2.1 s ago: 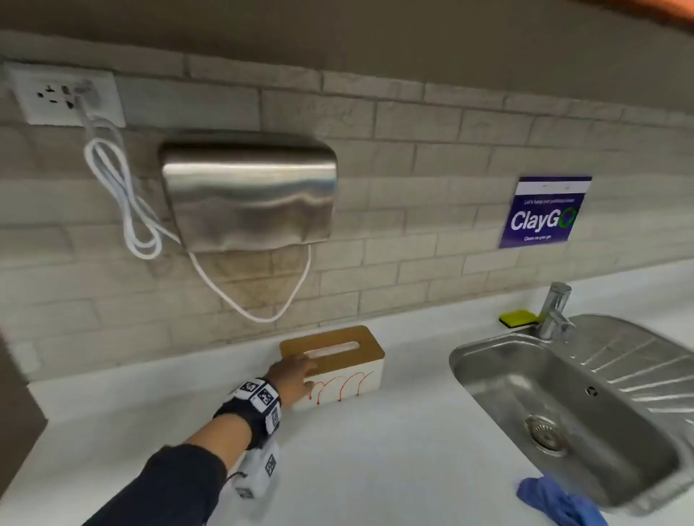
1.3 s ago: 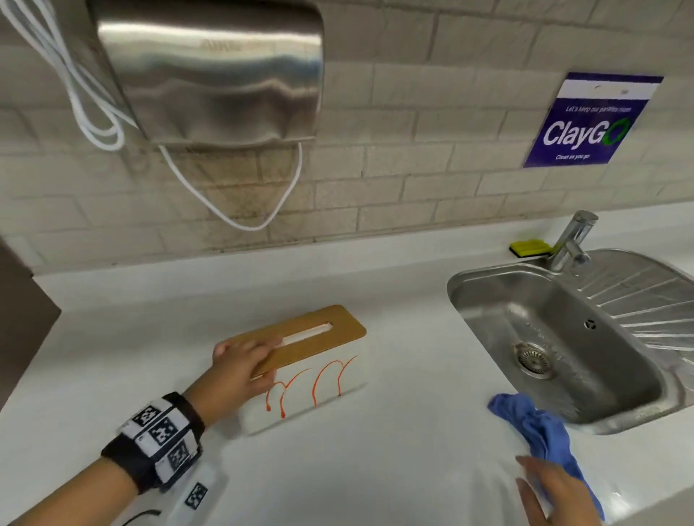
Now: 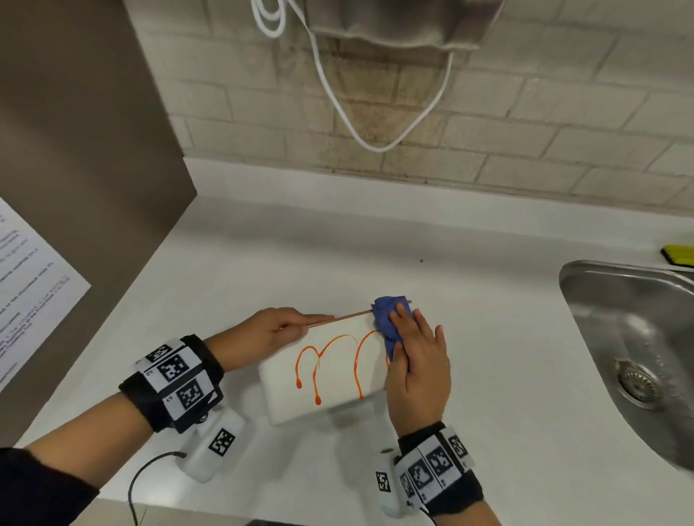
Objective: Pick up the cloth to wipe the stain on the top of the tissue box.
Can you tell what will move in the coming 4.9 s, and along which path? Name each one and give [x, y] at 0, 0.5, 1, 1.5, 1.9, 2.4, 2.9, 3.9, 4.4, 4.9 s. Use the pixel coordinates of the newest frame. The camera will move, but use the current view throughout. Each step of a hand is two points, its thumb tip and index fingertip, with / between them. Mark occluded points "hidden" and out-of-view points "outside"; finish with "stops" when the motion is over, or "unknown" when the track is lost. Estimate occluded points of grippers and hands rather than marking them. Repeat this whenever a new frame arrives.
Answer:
white tissue box with wooden lid: [329, 367] [339, 353] [336, 357] [336, 354] [335, 355] [338, 362] [344, 363] [342, 360] [343, 350] [338, 353]
blue cloth: [390, 318] [340, 416] [409, 332] [380, 361] [358, 377] [383, 333] [447, 336] [397, 329] [297, 400] [389, 358]
left hand: [308, 324]/[333, 315] [305, 321]/[334, 311] [303, 322]/[333, 313] [301, 323]/[332, 316] [301, 324]/[332, 318] [308, 329]/[333, 320] [308, 330]/[335, 319] [305, 332]/[328, 317] [304, 310]/[333, 319] [316, 315]/[334, 312]
right hand: [405, 344]/[394, 304] [364, 395]/[335, 389] [432, 320]/[444, 301] [381, 366]/[375, 336] [361, 396]/[335, 373] [385, 330]/[376, 303] [459, 316]/[457, 304] [399, 339]/[397, 309] [310, 408]/[276, 385] [407, 355]/[381, 360]

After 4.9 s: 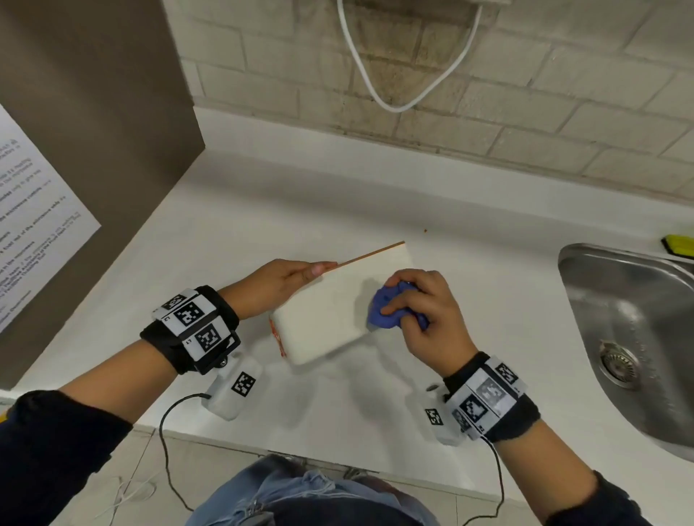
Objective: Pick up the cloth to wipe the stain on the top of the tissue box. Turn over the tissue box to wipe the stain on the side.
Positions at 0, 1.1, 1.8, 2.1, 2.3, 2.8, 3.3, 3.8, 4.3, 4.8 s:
white tissue box with wooden lid: [340, 304] [320, 284] [304, 264] [325, 266] [306, 263] [280, 247] [297, 243] [288, 253] [293, 242] [276, 261]
blue cloth: [390, 306] [460, 311] [449, 296] [421, 266] [358, 230] [294, 213] [339, 294] [321, 214] [321, 292] [289, 232]
left hand: [322, 266]/[339, 266] [289, 292]/[307, 261] [345, 322]/[329, 285] [295, 236]/[307, 235] [283, 224]/[297, 227] [267, 196]/[284, 209] [266, 199]/[286, 214] [266, 195]/[296, 219] [262, 182]/[297, 213] [260, 188]/[290, 217]
right hand: [407, 309]/[382, 312] [472, 293]/[460, 289] [460, 296]/[450, 274] [407, 281]/[432, 242] [360, 249]/[378, 194] [308, 232]/[289, 195] [358, 272]/[333, 283] [334, 225]/[316, 199] [321, 281]/[302, 287] [298, 237]/[265, 221]

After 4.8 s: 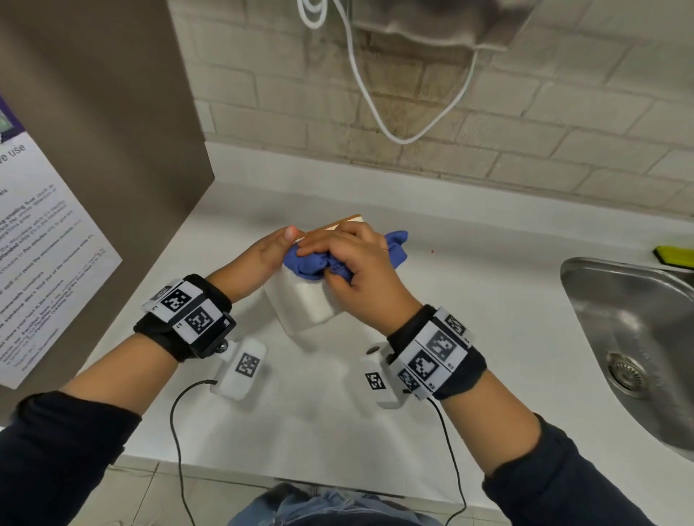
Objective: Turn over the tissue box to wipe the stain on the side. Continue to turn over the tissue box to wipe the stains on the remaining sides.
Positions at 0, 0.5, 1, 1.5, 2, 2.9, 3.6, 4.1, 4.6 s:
white tissue box with wooden lid: [310, 291] [324, 276] [333, 276] [336, 274] [334, 275] [320, 283] [327, 283] [333, 325] [301, 303]
blue cloth: [323, 262] [402, 299] [423, 319] [387, 367] [413, 343] [360, 280] [372, 283] [437, 304] [406, 310]
left hand: [299, 223]/[319, 247] [303, 229]/[321, 250] [308, 227]/[334, 243] [310, 226]/[328, 242] [307, 231]/[322, 248] [301, 237]/[322, 251] [309, 243]/[326, 257] [312, 380]/[328, 329] [283, 370]/[273, 315]
right hand: [333, 267]/[300, 253] [416, 292]/[391, 299] [450, 299]/[456, 291] [397, 364]/[384, 347] [414, 345]/[433, 340] [384, 300]/[357, 281] [392, 297]/[370, 281] [449, 282]/[443, 277] [415, 301]/[409, 288]

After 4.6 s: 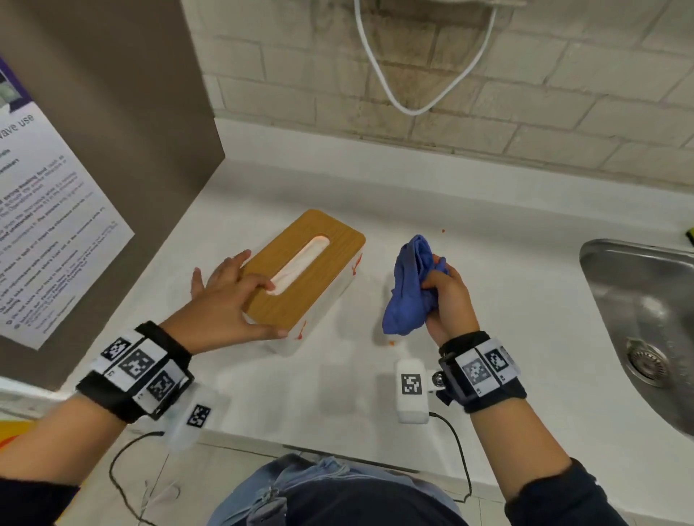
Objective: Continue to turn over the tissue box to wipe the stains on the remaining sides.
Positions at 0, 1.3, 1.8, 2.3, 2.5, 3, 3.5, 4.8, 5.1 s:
white tissue box with wooden lid: [304, 277] [296, 255] [294, 264] [297, 268] [297, 274] [285, 274] [286, 262] [282, 265] [291, 260]
blue cloth: [410, 286] [264, 297] [314, 316] [320, 346] [379, 320] [404, 301] [408, 310] [329, 291] [356, 288]
left hand: [284, 341]/[276, 288] [247, 250]/[264, 240] [251, 258]/[270, 244] [251, 263]/[270, 243] [254, 275]/[270, 242] [236, 305]/[261, 234] [317, 316]/[316, 239] [315, 241]/[308, 233] [314, 232]/[302, 229]
right hand: [419, 277]/[413, 265] [266, 311]/[251, 295] [321, 288]/[302, 293] [327, 331]/[311, 338] [393, 289]/[380, 288] [422, 324]/[403, 272] [403, 291]/[399, 287] [342, 304]/[325, 285] [364, 284]/[358, 267]

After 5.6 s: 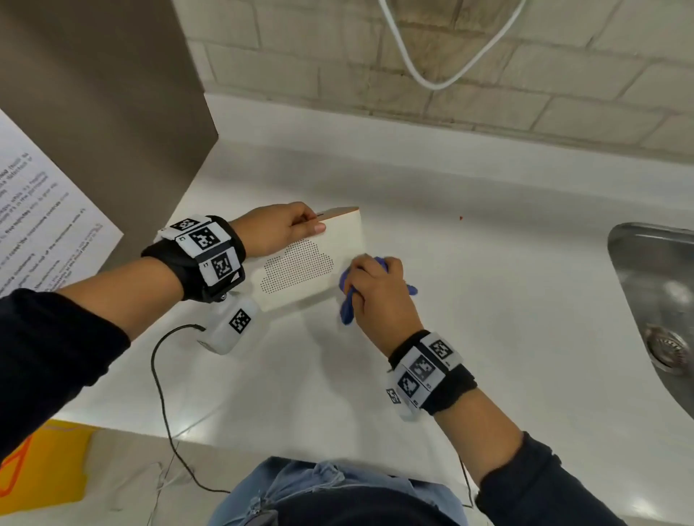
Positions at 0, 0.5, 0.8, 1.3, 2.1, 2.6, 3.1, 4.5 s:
white tissue box with wooden lid: [300, 260] [300, 262] [308, 276] [296, 263] [317, 264] [278, 242] [248, 244] [283, 234]
blue cloth: [356, 291] [356, 258] [432, 307] [445, 303] [424, 261] [329, 197] [257, 204] [402, 255]
left hand: [323, 227]/[314, 225] [325, 225]/[314, 227] [336, 262]/[335, 233] [294, 323]/[309, 269] [290, 244]/[296, 236] [253, 202]/[271, 210] [217, 171]/[267, 186] [243, 190]/[268, 203]
right hand: [358, 292]/[348, 298] [372, 259]/[355, 256] [445, 287]/[435, 282] [462, 275]/[446, 271] [417, 259]/[449, 236] [322, 212]/[327, 178] [249, 207]/[243, 194] [418, 274]/[405, 219]

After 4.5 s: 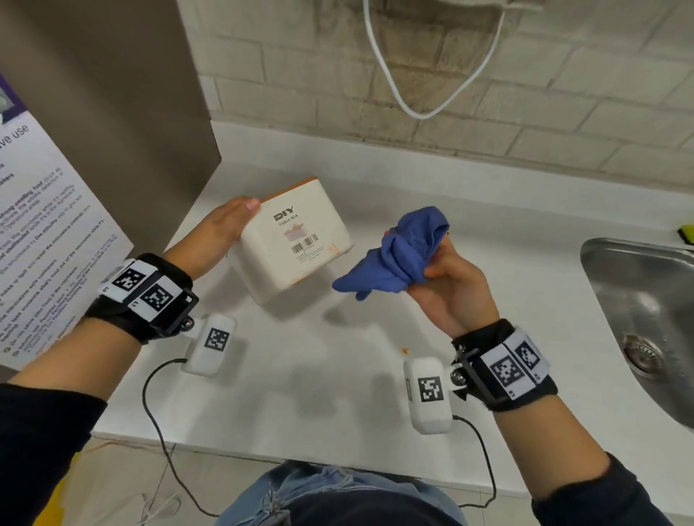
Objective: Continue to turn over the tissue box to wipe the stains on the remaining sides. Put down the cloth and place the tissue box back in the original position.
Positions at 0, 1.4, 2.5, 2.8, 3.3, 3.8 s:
white tissue box with wooden lid: [291, 241] [282, 228] [294, 246] [314, 279] [253, 281] [252, 280]
blue cloth: [398, 256] [308, 263] [361, 250] [428, 268] [402, 254] [400, 281]
left hand: [257, 200]/[276, 214] [250, 191]/[273, 202] [262, 207]/[281, 218] [291, 289]/[299, 256] [186, 334]/[230, 301] [268, 312]/[228, 249]
right hand: [413, 270]/[399, 227] [295, 297]/[290, 304] [363, 256]/[346, 253] [441, 259]/[421, 251] [427, 246]/[416, 227] [393, 281]/[420, 259]

